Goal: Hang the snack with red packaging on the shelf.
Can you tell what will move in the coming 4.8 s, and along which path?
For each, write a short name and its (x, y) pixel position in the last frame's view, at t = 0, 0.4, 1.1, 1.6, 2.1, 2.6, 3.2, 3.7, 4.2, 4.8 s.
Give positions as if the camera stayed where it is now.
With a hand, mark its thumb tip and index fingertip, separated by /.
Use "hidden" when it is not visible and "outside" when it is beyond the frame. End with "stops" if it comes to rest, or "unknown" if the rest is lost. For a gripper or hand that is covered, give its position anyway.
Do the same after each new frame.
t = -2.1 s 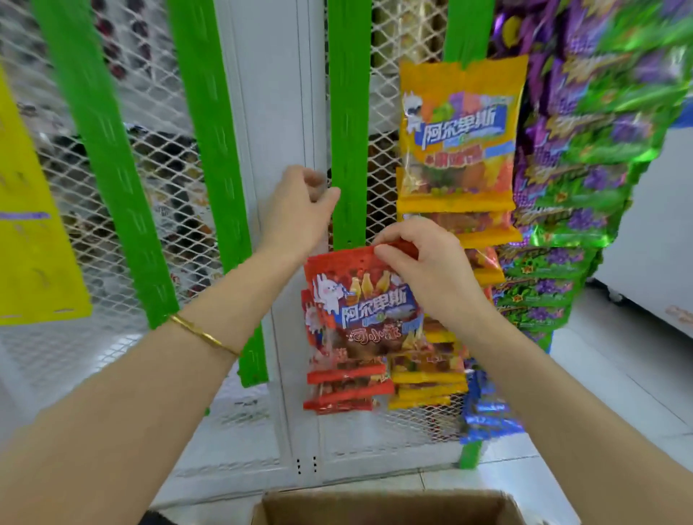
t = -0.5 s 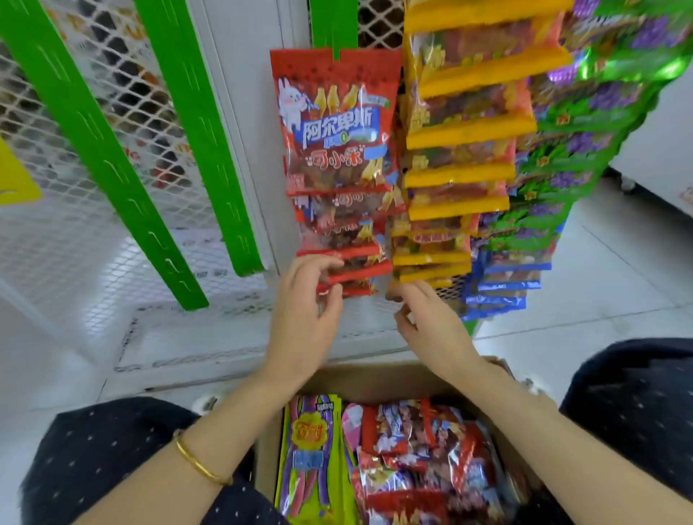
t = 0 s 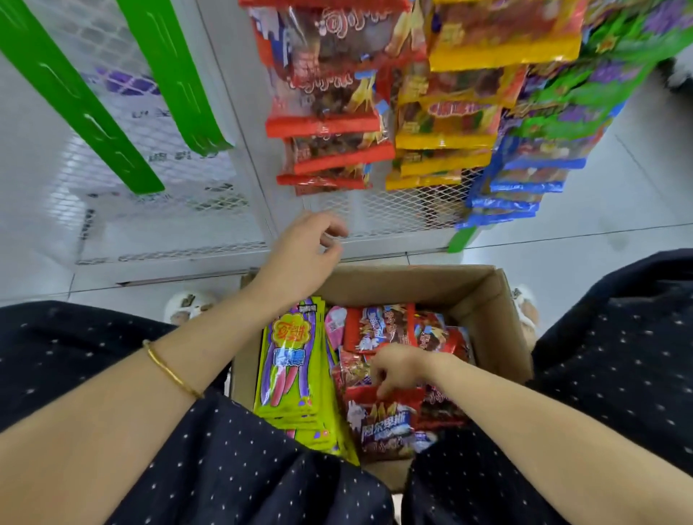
red snack bag: (383, 420) (378, 333) hidden hidden outside outside outside stops
red snack bag: hidden hidden hidden hidden hidden hidden (377, 328) (367, 332) (367, 294) (352, 116)
left hand: (334, 240)/(346, 230) (373, 308)/(366, 307) unknown
right hand: (373, 399)/(383, 392) (373, 307)/(375, 308) unknown

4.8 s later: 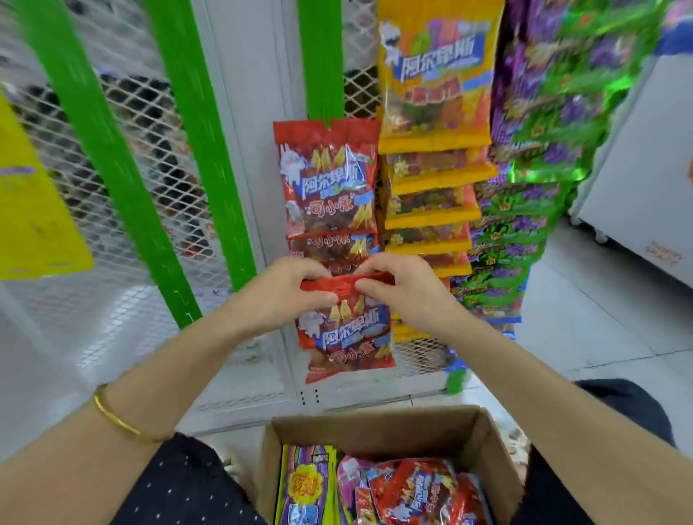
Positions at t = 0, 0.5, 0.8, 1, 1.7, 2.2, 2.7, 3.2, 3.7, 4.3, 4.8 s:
red snack bag: (345, 327) (332, 114) (325, 107) (325, 105) (326, 143) (324, 124) hidden hidden hidden (331, 171) (331, 171)
red snack bag: hidden hidden hidden hidden hidden hidden (408, 484) (411, 486) (388, 417) (363, 292) (332, 70)
left hand: (343, 298)/(340, 297) outside/(306, 21) outside/(310, 17) outside/(309, 26) (317, 23)/(302, 55) (303, 129)/(297, 102) (373, 410)/(374, 405) (368, 409)/(374, 405) (371, 400)/(367, 401) (340, 230)/(341, 234) outside
right hand: (354, 281)/(350, 284) (337, 38)/(339, 43) (338, 25)/(345, 33) (338, 27)/(345, 29) (336, 72)/(338, 74) (367, 153)/(367, 124) (419, 466)/(422, 458) (421, 491)/(438, 473) (402, 422)/(403, 414) (365, 239)/(368, 237) outside

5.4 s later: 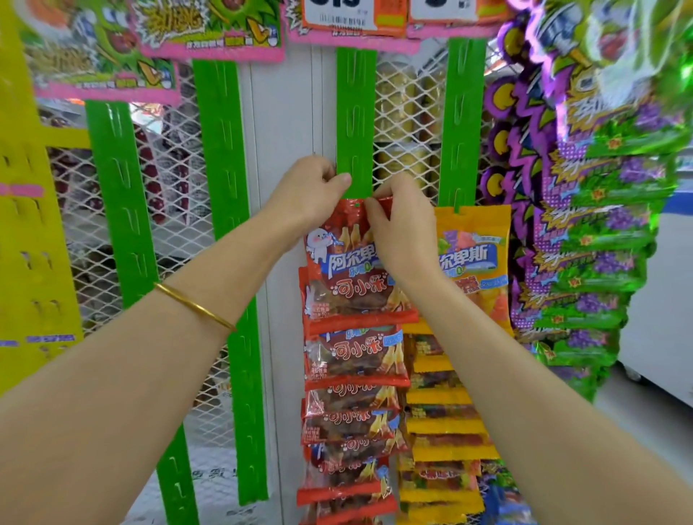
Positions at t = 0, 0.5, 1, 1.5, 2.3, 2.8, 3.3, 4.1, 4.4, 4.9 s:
red snack bag: (356, 266) (357, 284) (360, 320) stops
red snack bag: outside outside outside outside outside outside (381, 246) (362, 224) (360, 224) (359, 233)
left hand: (350, 168)/(339, 191) (341, 218)/(336, 200) outside outside outside outside (339, 126)/(343, 138) (355, 117)/(351, 143) stops
right hand: (370, 195)/(375, 198) (373, 223)/(379, 217) outside outside outside (418, 486)/(418, 498) (385, 182)/(382, 182) (371, 153)/(382, 159) (372, 150)/(379, 156) (369, 158)/(376, 160)

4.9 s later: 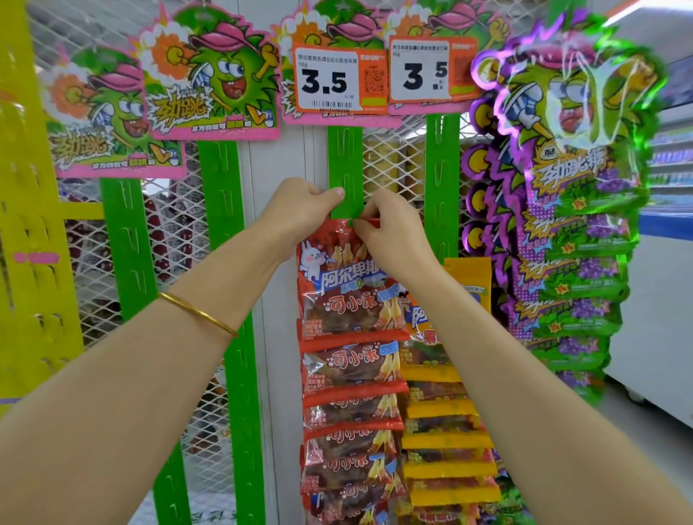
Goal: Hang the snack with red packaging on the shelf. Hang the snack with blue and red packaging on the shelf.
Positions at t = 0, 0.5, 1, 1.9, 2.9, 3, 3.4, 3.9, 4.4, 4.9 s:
red snack bag: (351, 284) (350, 297) (352, 338) hidden hidden hidden hidden hidden hidden hidden
left hand: (345, 182)/(338, 207) (334, 222)/(330, 216) outside outside outside outside outside (235, 516)/(229, 487) (258, 497)/(253, 519) (253, 519)/outside
right hand: (358, 218)/(363, 221) (365, 244)/(375, 230) outside outside outside outside outside outside outside/(274, 517) outside

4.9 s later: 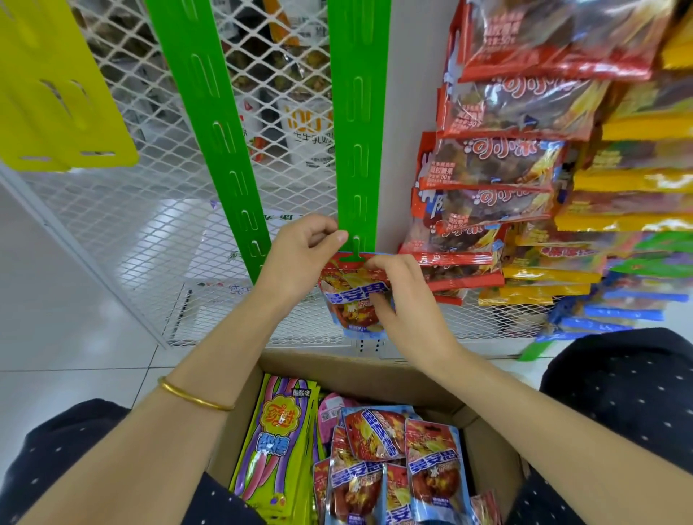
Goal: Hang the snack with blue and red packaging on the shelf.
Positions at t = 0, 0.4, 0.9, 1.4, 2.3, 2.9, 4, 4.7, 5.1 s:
blue and red snack pouch: (358, 294) (352, 288) (341, 282) (341, 282) (341, 282) (341, 282) hidden hidden hidden
blue and red snack pouch: (376, 433) (376, 433) (373, 429) (332, 411) (355, 289) (346, 267) (344, 270) (344, 270) hidden
blue and red snack pouch: (355, 482) (355, 482) (355, 482) (355, 482) (355, 482) (355, 482) (354, 483) (374, 377) (364, 249)
left hand: (343, 232)/(346, 242) (336, 266)/(322, 224) (304, 278)/(286, 239) (341, 363)/(331, 379) (350, 151)/(340, 157) (353, 143)/(331, 181) (312, 342)/(315, 322) (302, 213)/(281, 187) (343, 87)/(337, 130)
right hand: (377, 293)/(368, 262) (387, 389)/(378, 364) (348, 455)/(363, 442) (356, 399)/(359, 412) (376, 217)/(384, 205) (379, 205)/(364, 191) (359, 463)/(368, 422) (380, 331)/(382, 337) (379, 154)/(379, 155)

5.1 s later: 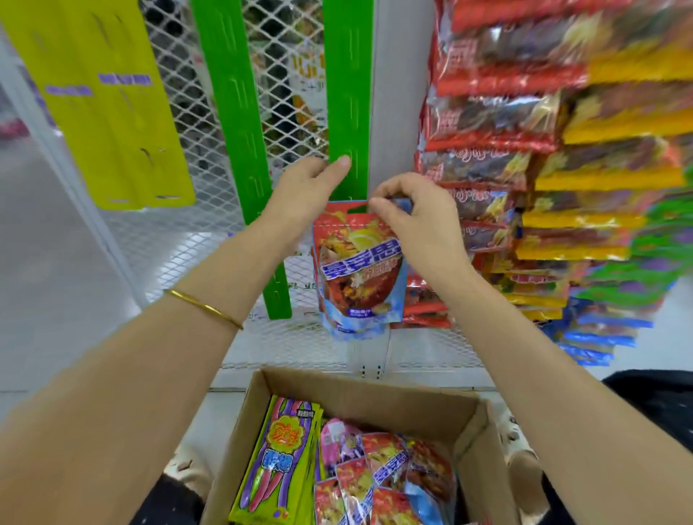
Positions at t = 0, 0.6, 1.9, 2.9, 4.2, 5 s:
blue and red snack pouch: (361, 266) (350, 273) (337, 264) stops
blue and red snack pouch: (356, 489) (356, 489) (363, 493) (385, 299) (348, 235) (346, 243)
left hand: (347, 155)/(343, 183) (346, 167)/(336, 207) (321, 383)/(326, 372) (335, 156)/(329, 143) (331, 183)/(322, 150) (329, 379)/(339, 368)
right hand: (373, 200)/(373, 201) (364, 214)/(368, 214) (356, 461)/(356, 460) (397, 240)/(392, 246) (388, 196)/(399, 178) (347, 487)/(347, 480)

